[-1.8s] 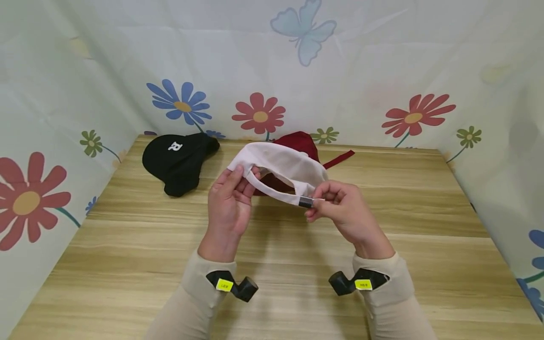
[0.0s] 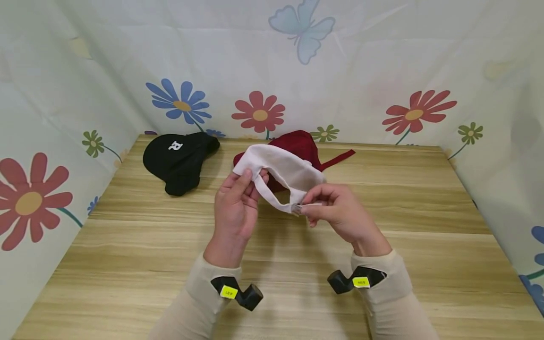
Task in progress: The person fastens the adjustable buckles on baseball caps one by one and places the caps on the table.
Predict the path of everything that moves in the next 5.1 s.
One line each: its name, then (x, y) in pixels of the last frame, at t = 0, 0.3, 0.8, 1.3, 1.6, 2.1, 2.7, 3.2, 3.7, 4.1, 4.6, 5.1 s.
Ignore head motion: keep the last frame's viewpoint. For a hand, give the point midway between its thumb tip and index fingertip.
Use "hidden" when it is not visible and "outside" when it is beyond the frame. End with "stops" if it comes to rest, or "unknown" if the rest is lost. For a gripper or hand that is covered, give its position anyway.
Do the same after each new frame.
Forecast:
right hand: (296, 207) (296, 208) (300, 202) (297, 204) (296, 203) (302, 198) (298, 201) (300, 199) (300, 197) (303, 198) (300, 193) (300, 198)

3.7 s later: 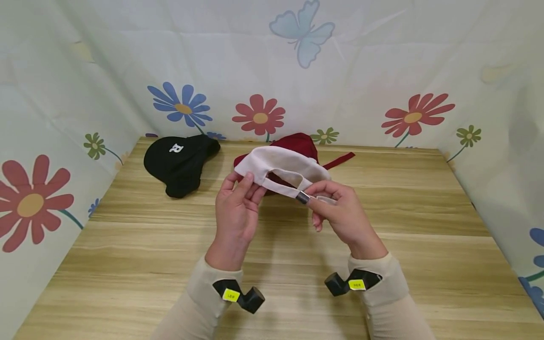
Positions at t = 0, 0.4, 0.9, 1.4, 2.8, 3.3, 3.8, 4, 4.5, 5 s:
left hand: (245, 170) (247, 171) (247, 170) (253, 173) (254, 171) (249, 170) (256, 172) (256, 172) (261, 172) (264, 171)

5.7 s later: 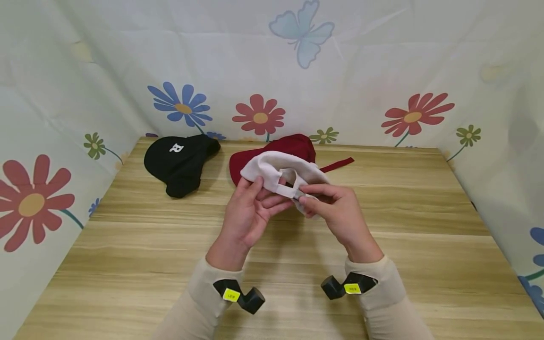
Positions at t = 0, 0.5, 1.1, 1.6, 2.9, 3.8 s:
white baseball cap: (283, 171) (284, 172) (285, 174) (288, 176) (292, 186) (299, 195)
left hand: (259, 170) (263, 174) (262, 172) (260, 169) (262, 181) (248, 188)
right hand: (295, 194) (294, 197) (304, 196) (323, 208) (327, 200) (334, 194)

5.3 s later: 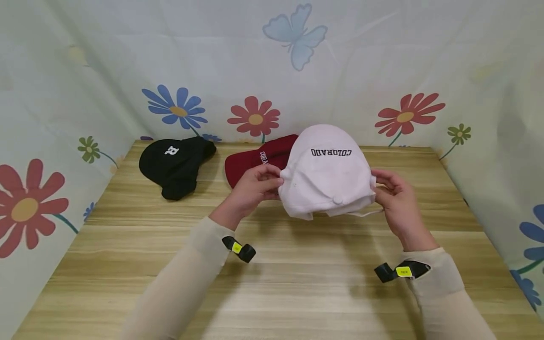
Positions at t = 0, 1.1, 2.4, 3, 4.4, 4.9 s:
white baseball cap: (327, 172) (380, 184) (379, 191) stops
left hand: (278, 177) (335, 189) (340, 199) (328, 195) (246, 170) (268, 175)
right hand: (361, 178) (409, 187) (408, 197) (413, 189) (332, 167) (313, 163)

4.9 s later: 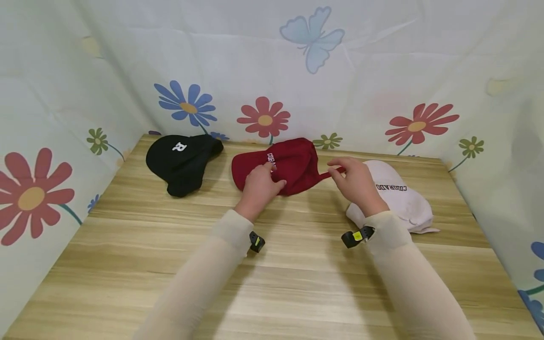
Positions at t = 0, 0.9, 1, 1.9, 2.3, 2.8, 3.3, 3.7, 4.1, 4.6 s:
dark red baseball cap: (280, 166) (277, 164) (276, 166) (279, 172) (283, 170) (284, 166) (278, 166) (277, 166) (277, 163) (275, 153)
left hand: (275, 177) (281, 176) (278, 176) (257, 167) (255, 164) (252, 160) (241, 161) (241, 167) (247, 164) (251, 165)
right hand: (322, 167) (311, 166) (311, 166) (312, 170) (308, 180) (310, 175) (307, 175) (305, 173) (306, 169) (302, 164)

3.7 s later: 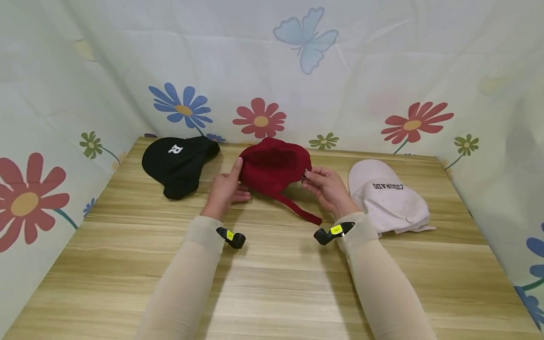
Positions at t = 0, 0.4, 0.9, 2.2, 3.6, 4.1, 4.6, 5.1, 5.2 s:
dark red baseball cap: (274, 166) (273, 164) (271, 154) (268, 151) (268, 154) (261, 161) (258, 162) stops
left hand: (237, 169) (244, 165) (247, 166) (242, 164) (257, 166) (254, 168) (254, 171) (250, 167) (251, 167)
right hand: (301, 173) (302, 169) (298, 165) (294, 171) (294, 175) (289, 178) stops

